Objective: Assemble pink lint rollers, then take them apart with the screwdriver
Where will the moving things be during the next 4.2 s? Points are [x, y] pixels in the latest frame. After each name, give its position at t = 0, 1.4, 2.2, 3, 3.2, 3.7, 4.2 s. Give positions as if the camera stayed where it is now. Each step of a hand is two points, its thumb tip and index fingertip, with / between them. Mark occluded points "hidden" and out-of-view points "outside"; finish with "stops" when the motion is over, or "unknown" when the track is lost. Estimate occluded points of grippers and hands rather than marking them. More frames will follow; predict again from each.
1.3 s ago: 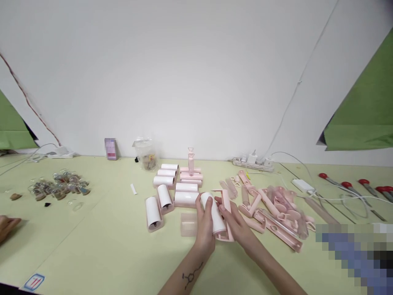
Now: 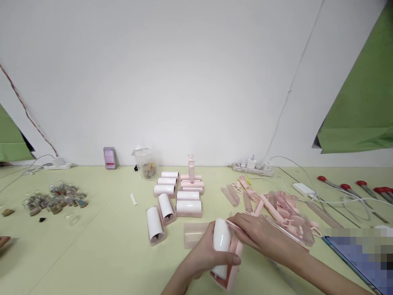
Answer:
white lint roll: [220, 246] [226, 257] [231, 244] [220, 252] [221, 251] [227, 258] [227, 255]
pink roller frame: [233, 258] [243, 265] [229, 227] [219, 241] [220, 239] [227, 247] [227, 244]
translucent roller cover: [195, 235] [195, 235] [228, 256] [223, 262] [224, 260] [227, 262] [227, 259]
left hand: [241, 263]/[228, 227] [234, 292]/[235, 238] [220, 270]/[210, 223] [219, 267]/[214, 234] [219, 266]/[214, 233] [216, 265]/[214, 234] [214, 265]/[213, 237]
right hand: [232, 226]/[230, 231] [246, 252]/[239, 243] [232, 231]/[223, 218] [218, 246]/[207, 236] [220, 241]/[209, 231] [226, 213]/[219, 203] [219, 191]/[220, 188]

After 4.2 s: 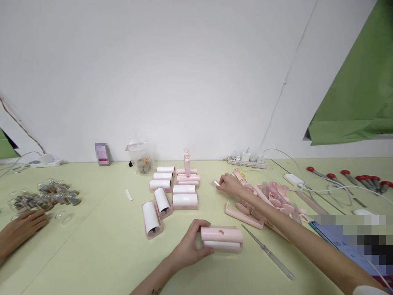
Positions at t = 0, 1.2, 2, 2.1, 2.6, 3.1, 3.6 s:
white lint roll: [222, 244] [223, 247] [230, 254] stops
pink roller frame: [222, 234] [219, 239] [229, 243] [233, 245] stops
translucent roller cover: [222, 248] [223, 252] [230, 258] stops
translucent pink handle tube: [218, 185] hidden [228, 231] [231, 228] [226, 225] [228, 227] [229, 229]
pink heart-shaped handle cap: hidden hidden hidden [233, 179] [230, 178] [229, 212] [229, 211]
left hand: [209, 254]/[209, 228] [213, 257]/[208, 232] [237, 223]/[233, 207] [243, 222]/[235, 223] [232, 227]/[230, 230] [222, 224]/[231, 234] [220, 221]/[233, 233]
right hand: [215, 184]/[215, 181] [224, 234]/[223, 238] [238, 174]/[236, 174] [232, 176]/[231, 174] [228, 179]/[227, 176] [230, 202]/[228, 205] [226, 211]/[232, 221]

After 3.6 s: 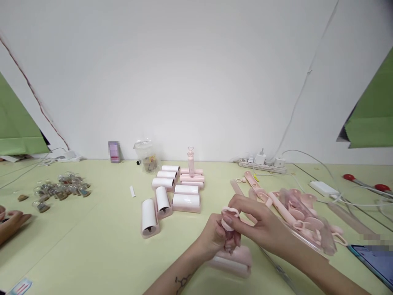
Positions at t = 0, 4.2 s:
translucent pink handle tube: [229, 238] [231, 247]
left hand: [217, 226]/[237, 244] [255, 249]/[251, 247]
right hand: [226, 215]/[234, 228] [219, 243]/[218, 226]

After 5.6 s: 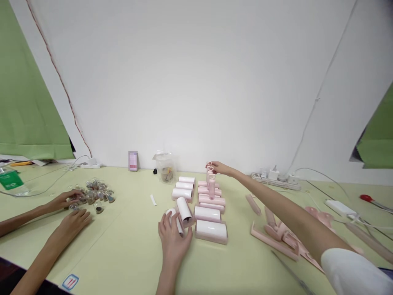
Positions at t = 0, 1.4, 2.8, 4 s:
white lint roll: [211, 230] [255, 241] [259, 266] [252, 251]
translucent roller cover: [211, 239] [247, 242] [252, 246] [252, 246]
left hand: [184, 226]/[179, 214] [242, 215]/[242, 218] [241, 230]/[244, 229] [250, 259]/[259, 252]
right hand: [206, 166]/[205, 166] [256, 230]/[242, 232] [254, 242]/[250, 271] [276, 235]/[253, 224]

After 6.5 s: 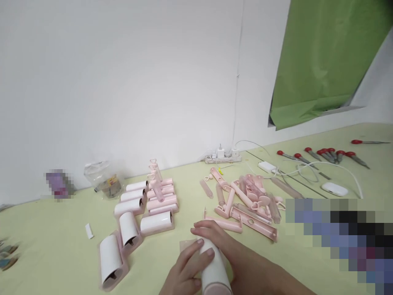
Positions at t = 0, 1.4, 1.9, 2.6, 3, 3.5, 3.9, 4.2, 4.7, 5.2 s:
white lint roll: [213, 269] [173, 226] [181, 226] [185, 242] [195, 252] [203, 267] [193, 263] [193, 262] [196, 245] [200, 267]
translucent roller cover: [187, 247] [187, 247] [187, 247] [187, 247] [187, 247] [187, 247] [187, 247] [187, 247] [201, 264] [200, 274]
pink roller frame: [223, 225] [216, 201] [190, 218] [198, 250] [204, 265] [221, 276] [210, 270] [210, 255] [193, 226] [198, 254]
left hand: [197, 280]/[210, 265] [165, 211]/[171, 209] [173, 213]/[169, 206] [200, 277]/[180, 211] outside/[202, 234] outside/[213, 259] outside/[204, 244] [197, 288]/[205, 239] [193, 277]/[180, 227] [191, 283]/[183, 243]
right hand: outside/[193, 232] [215, 186]/[212, 193] [185, 207]/[187, 215] [203, 230]/[199, 226] [222, 246]/[221, 247] [238, 261]/[237, 259] [220, 262]/[217, 251] [208, 251]/[206, 240] [192, 228]/[189, 221] [192, 235]/[189, 227]

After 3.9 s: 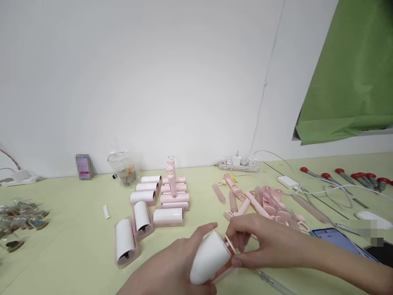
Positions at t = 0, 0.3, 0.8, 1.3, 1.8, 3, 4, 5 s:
white lint roll: [209, 258] [209, 257] [212, 242] [210, 268] [208, 267] [208, 268] [211, 270] [215, 274]
translucent roller cover: [209, 260] [209, 260] [212, 265] [209, 275] [207, 274] [208, 273] [211, 276] [215, 280]
pink roller frame: [226, 269] [228, 254] [210, 224] [209, 254] [208, 252] [209, 252] [217, 256] [217, 260]
translucent pink handle tube: [219, 193] [219, 193] [219, 193] [219, 193] [212, 190] [209, 234] [207, 233] [210, 241]
pink heart-shaped handle cap: [222, 183] [222, 183] [222, 183] [222, 183] [222, 183] [222, 183] [208, 215] [209, 218]
left hand: [207, 291]/[221, 243] [211, 283]/[221, 238] [203, 275]/[191, 224] [200, 281]/[193, 241] [197, 279]/[192, 237] [195, 283]/[185, 223] [234, 240]/[217, 236] [194, 218]/[209, 237]
right hand: [236, 264]/[233, 254] [225, 249]/[222, 240] [209, 225]/[205, 219] [206, 234]/[202, 226] [211, 191]/[213, 188] [238, 206]/[230, 198] [209, 220]/[204, 222] [195, 221]/[202, 227]

